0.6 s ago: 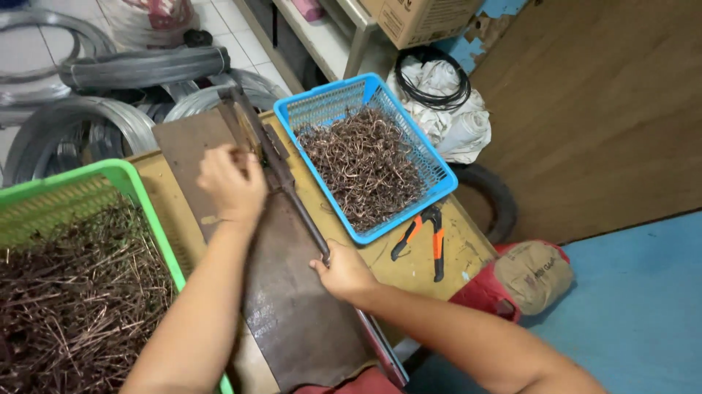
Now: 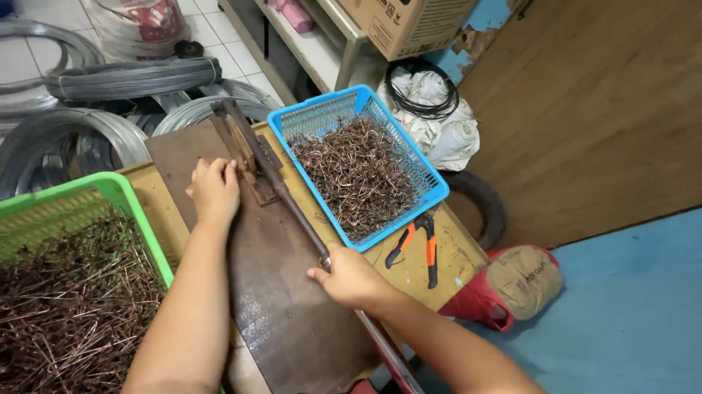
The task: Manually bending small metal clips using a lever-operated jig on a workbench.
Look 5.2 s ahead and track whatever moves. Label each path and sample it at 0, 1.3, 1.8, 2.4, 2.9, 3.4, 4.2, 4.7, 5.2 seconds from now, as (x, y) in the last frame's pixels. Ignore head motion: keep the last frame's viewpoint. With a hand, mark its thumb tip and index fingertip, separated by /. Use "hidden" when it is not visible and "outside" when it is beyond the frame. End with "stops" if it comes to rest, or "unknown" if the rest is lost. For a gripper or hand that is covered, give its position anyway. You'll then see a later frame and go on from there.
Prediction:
small copper-colored wire clip: hidden (246, 172) (263, 188) (200, 169) hidden hidden hidden hidden hidden
left hand: (232, 163)/(232, 169) (239, 167)/(238, 167) (247, 183)/(250, 182) (197, 168)/(194, 175) (161, 134)/(186, 119) (133, 246)/(117, 209) (163, 284)/(142, 276) (145, 281)/(151, 277) (103, 249)/(108, 248)
right hand: (314, 272)/(329, 266) (320, 278)/(320, 241) (326, 263)/(324, 223) (316, 272)/(322, 247) (317, 269)/(322, 247) stops

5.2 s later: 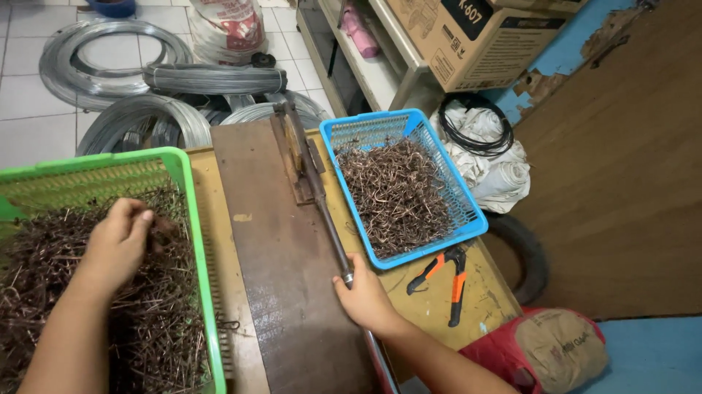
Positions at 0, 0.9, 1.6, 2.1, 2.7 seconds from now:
long metal jig lever: (342, 263) (343, 263) (343, 264) (343, 264) (352, 250)
small copper-colored wire clip: hidden (144, 226) (150, 214) (152, 206) (226, 194)
left hand: (149, 215)/(154, 215) (109, 201)/(146, 194) (144, 220)/(151, 203) (149, 216)/(152, 198) (229, 199)/(230, 191)
right hand: (336, 277)/(344, 260) (336, 276)/(342, 263) (336, 278)/(344, 237) (329, 286)/(341, 239) (338, 264)/(345, 221)

